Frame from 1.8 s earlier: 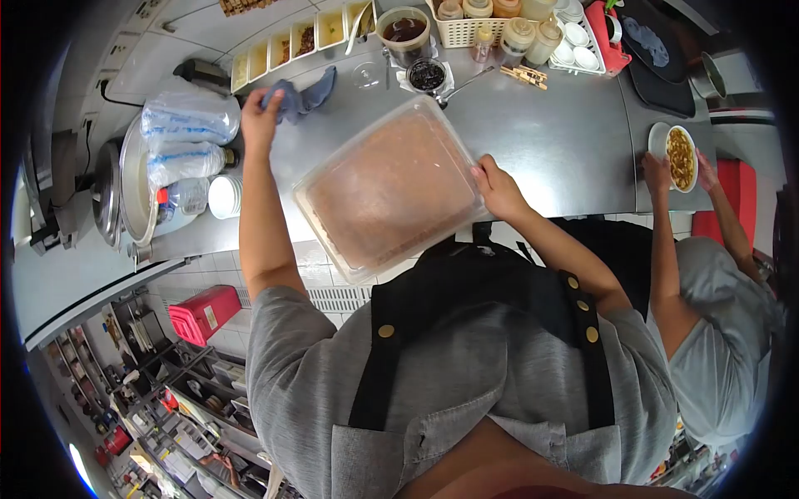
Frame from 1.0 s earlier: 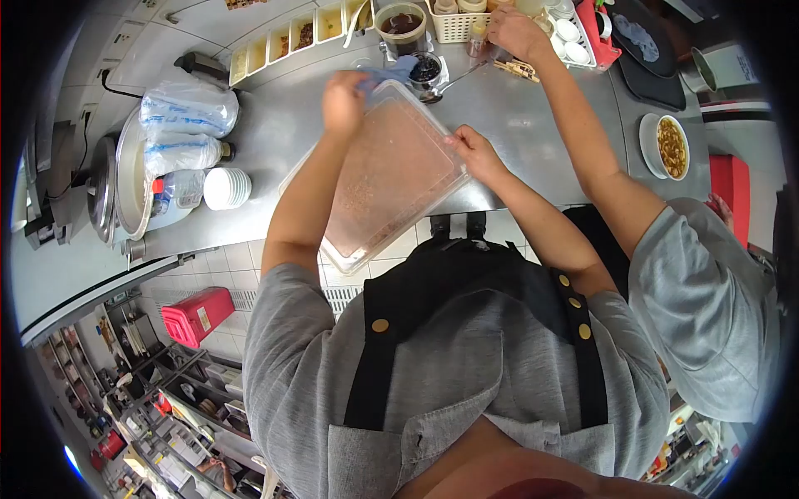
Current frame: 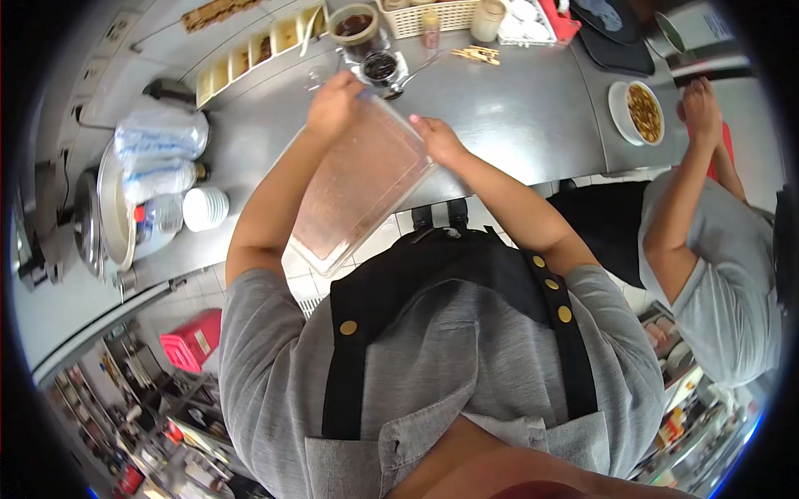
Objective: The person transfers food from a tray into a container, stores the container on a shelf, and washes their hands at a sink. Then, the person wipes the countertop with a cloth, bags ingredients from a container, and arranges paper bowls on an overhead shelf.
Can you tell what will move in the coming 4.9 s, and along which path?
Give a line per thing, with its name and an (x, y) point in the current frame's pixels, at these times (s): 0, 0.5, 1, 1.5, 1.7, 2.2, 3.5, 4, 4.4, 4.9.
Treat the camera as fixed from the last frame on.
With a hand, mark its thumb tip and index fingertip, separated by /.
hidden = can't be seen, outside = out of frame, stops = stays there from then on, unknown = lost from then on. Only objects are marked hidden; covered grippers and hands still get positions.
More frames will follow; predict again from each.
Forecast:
clear lidded food container: (358, 181) (353, 188) (325, 177) (347, 181) (337, 180) (330, 189) (317, 190) (319, 195) stops
blue cleaning cloth: (362, 87) (355, 88) (373, 115) (361, 191) (403, 153) (349, 114) (304, 272) (371, 186) (368, 186) (326, 246)
left hand: (360, 103)/(365, 90) (359, 107)/(370, 97) (425, 175)/(433, 166) (354, 211)/(356, 204) (394, 155)/(390, 131) (333, 128)/(332, 107) (304, 279)/(292, 271) (392, 215)/(397, 201) (393, 205)/(396, 185) (330, 286)/(329, 272)
right hand: (409, 118)/(409, 132) (415, 113)/(417, 132) (405, 110)/(401, 136) (420, 104)/(416, 142) (423, 104)/(408, 137) (396, 130)/(418, 142) (376, 130)/(399, 143) (374, 135)/(389, 144) (371, 129)/(378, 138) (370, 130)/(379, 138)

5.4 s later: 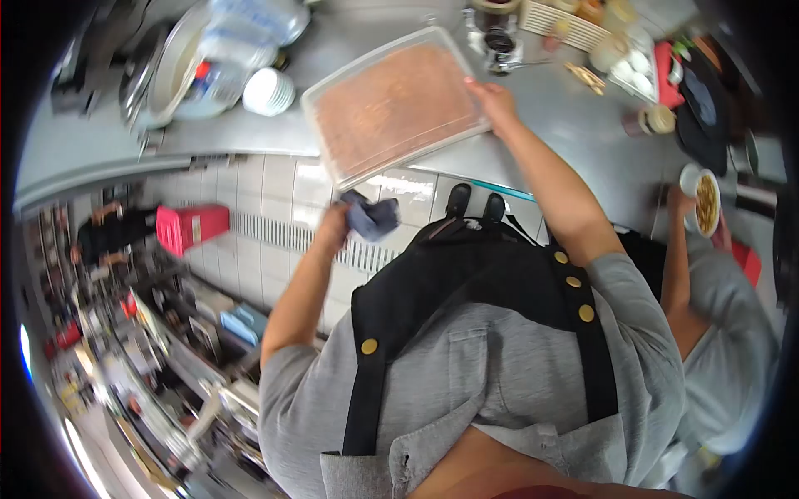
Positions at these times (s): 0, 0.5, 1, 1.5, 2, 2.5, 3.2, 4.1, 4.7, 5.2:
clear lidded food container: (395, 107) (414, 98) (396, 98) (385, 97) (384, 110) (277, 181) (183, 317) (176, 293) (158, 291) (151, 284)
blue cleaning cloth: (370, 215) (534, 177) (540, 167) (540, 167) (540, 167) hidden hidden hidden hidden hidden
left hand: (352, 207)/(355, 202) (457, 161)/(466, 137) (303, 79)/(309, 93) (301, 81)/(306, 90) (295, 146)/(314, 154) (199, 331)/(248, 284) (198, 357)/(207, 341) (197, 325)/(199, 324) (172, 313)/(176, 315) (164, 299)/(170, 298)
right hand: (467, 80)/(475, 96) (536, 152)/(539, 142) (440, 27)/(455, 33) (431, 21)/(445, 36) (460, 65)/(459, 70) (335, 24)/(329, 46) (138, 282)/(163, 306) (168, 268)/(171, 265) (153, 270)/(155, 268) (146, 269)/(146, 267)

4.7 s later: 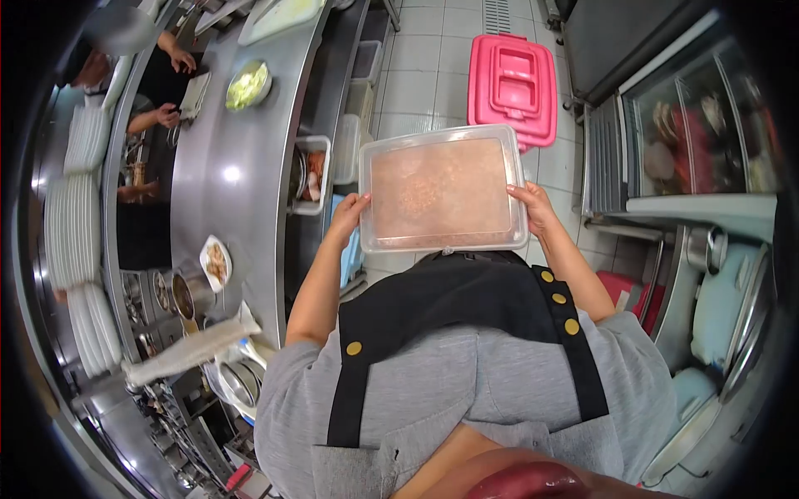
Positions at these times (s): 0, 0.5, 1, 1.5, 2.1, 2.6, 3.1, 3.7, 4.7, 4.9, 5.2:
clear lidded food container: (442, 188) (419, 61) (408, 43) (385, 38) (364, 49) (364, 47) (364, 47) (364, 47) hidden hidden hidden
left hand: (368, 195)/(365, 209) (375, 90)/(375, 101) (375, 67)/(381, 72) (387, 80)/(369, 79) (394, 96)/(388, 97) (391, 107)/(388, 109) (390, 116)/(388, 119) (406, 80)/(404, 81) (550, 264)/(585, 285) (606, 248)/(618, 241) (607, 285)/(626, 291)
right hand: (509, 186)/(510, 189) (461, 49)/(467, 53) (435, 28)/(437, 30) (399, 32)/(400, 36) (361, 54)/(366, 59) (374, 62)/(378, 66) (376, 64)/(379, 58) (412, 77)/(419, 82) (591, 266)/(589, 264) (548, 354)/(544, 353) (463, 388)/(461, 385)

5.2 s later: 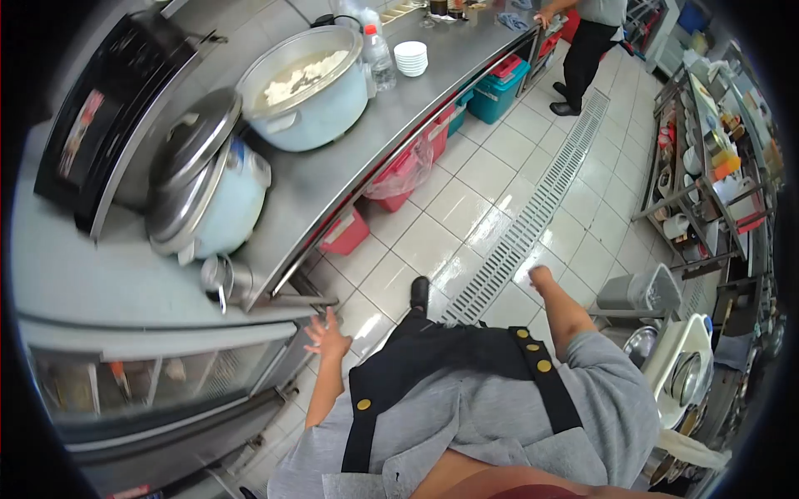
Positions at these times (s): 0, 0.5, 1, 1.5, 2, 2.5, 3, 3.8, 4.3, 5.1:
wooden clothespin: hidden hidden hidden hidden (485, 2) (488, 2) outside outside outside outside
left hand: (350, 335)/(331, 312) (464, 132)/(464, 127) (487, 61)/(485, 51) (492, 3)/outside (482, 4)/(481, 2) (498, 8)/(496, 5) outside outside outside outside
right hand: (527, 274)/(527, 275) (549, 272)/(547, 275) (590, 154)/(590, 156) (563, 110)/(564, 113) (533, 13)/(531, 13) (502, 6)/(498, 4) (490, 5)/(484, 1) (490, 10)/(489, 7) (491, 2)/(488, 0) (495, 4)/(493, 4)

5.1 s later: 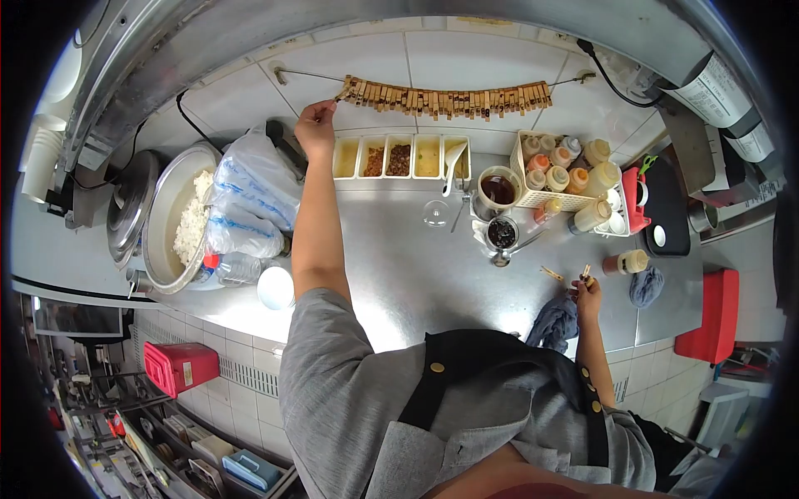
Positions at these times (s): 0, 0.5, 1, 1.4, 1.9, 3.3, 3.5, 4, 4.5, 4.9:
wooden clothespin: (342, 94) (343, 95) (306, 82) stops
wooden clothespin: (586, 273) (585, 269) (589, 268) (576, 243) (573, 244) (336, 101) (330, 81) (338, 87) stops
wooden clothespin: hidden hidden hidden hidden (569, 264) (555, 255) (546, 252) (560, 250) (537, 272) (383, 115)
left hand: (333, 105)/(330, 103) (334, 108)/(332, 106) (307, 99)/(305, 97) (321, 99)/(315, 93) (540, 239)/(545, 230) (331, 109)/(332, 108) (325, 97)/(328, 95) (465, 169)/(465, 162) (529, 260)/(547, 252) (388, 120)/(390, 119)
right hand: (581, 280)/(580, 276) (580, 276)/(578, 273) (584, 273)/(581, 269) (575, 255)/(565, 244) (570, 252)/(558, 237) (564, 245)/(548, 236) (558, 244)/(549, 237) (574, 248)/(562, 230) (532, 264)/(538, 241) (535, 258)/(535, 248)

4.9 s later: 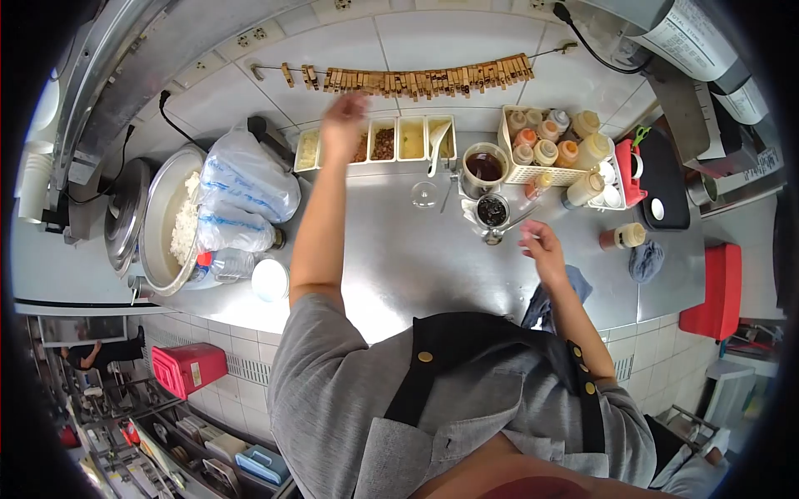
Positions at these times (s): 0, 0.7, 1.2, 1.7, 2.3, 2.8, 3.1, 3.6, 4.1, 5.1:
metal spoon: (508, 227) (508, 227) (508, 227) (508, 227) (508, 227) (508, 227) (508, 230) (493, 269) (460, 239) (460, 239)
wooden clothespin: (358, 100) (307, 78) hidden hidden hidden hidden hidden hidden hidden hidden
wooden clothespin: hidden (543, 246) (526, 238) (472, 152) (301, 87) hidden hidden hidden hidden hidden
left hand: (364, 104)/(366, 103) (308, 88)/(310, 91) (494, 204)/(507, 186) (441, 157)/(450, 153) (297, 96)/(302, 96) (323, 110)/(305, 108) (442, 196)/(439, 192) (450, 202)/(444, 198) (440, 245)/(438, 231) (545, 306)/(551, 295)
right hand: (524, 234)/(525, 224) (547, 242)/(552, 232) (535, 248)/(532, 235) (535, 243)/(533, 233) (574, 257)/(573, 251) (569, 268)/(571, 260) (528, 236)/(524, 225) (514, 275)/(513, 272) (602, 243)/(637, 251) (642, 217)/(652, 211)

